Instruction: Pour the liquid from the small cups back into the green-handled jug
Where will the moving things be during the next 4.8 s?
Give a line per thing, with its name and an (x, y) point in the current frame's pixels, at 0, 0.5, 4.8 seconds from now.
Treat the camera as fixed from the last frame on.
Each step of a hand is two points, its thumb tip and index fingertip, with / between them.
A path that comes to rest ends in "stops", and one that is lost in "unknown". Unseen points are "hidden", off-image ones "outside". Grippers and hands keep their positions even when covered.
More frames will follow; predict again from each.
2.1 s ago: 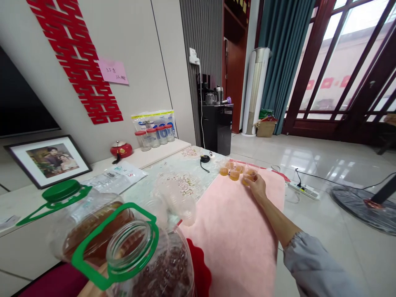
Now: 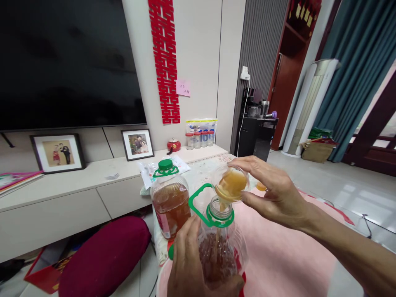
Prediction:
right hand: (242, 188)/(228, 169) (243, 185)/(226, 169) (266, 198)/(265, 178)

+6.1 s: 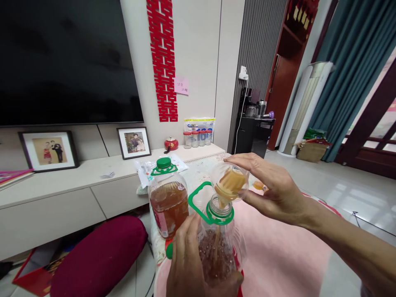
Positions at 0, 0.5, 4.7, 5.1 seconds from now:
small clear plastic cup: hidden hidden (245, 175) (233, 177)
right hand: (239, 186)/(226, 164) (237, 185)/(225, 165) (241, 188)/(240, 162) (231, 189)/(228, 164)

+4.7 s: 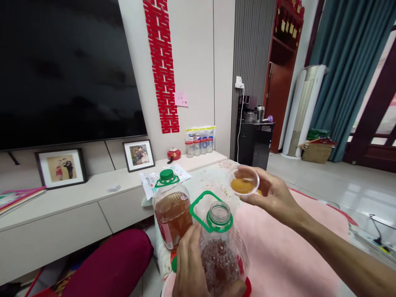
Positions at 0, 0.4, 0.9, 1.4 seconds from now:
small clear plastic cup: (243, 182) (231, 185) (228, 188) (226, 190)
right hand: (240, 195)/(238, 170) (229, 198)/(225, 174) (238, 192)/(223, 173) (237, 190)/(219, 174)

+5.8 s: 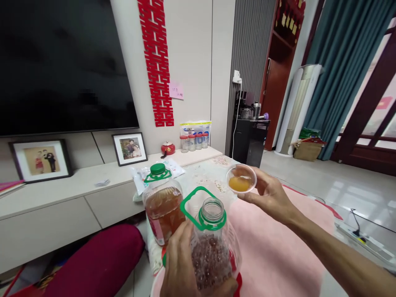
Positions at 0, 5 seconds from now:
right hand: (237, 192)/(236, 168) (275, 182)/(279, 180)

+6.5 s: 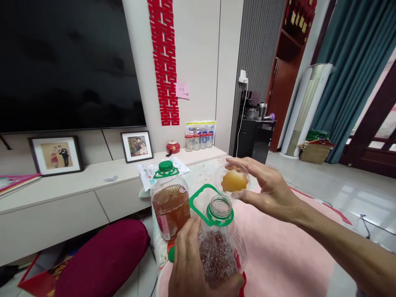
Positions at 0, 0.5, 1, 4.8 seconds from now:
left hand: (224, 268)/(199, 219) (222, 266)/(198, 218) (225, 265)/(199, 218) (227, 261)/(198, 219)
right hand: (230, 193)/(225, 161) (236, 186)/(221, 164) (237, 186)/(218, 166) (239, 193)/(236, 162)

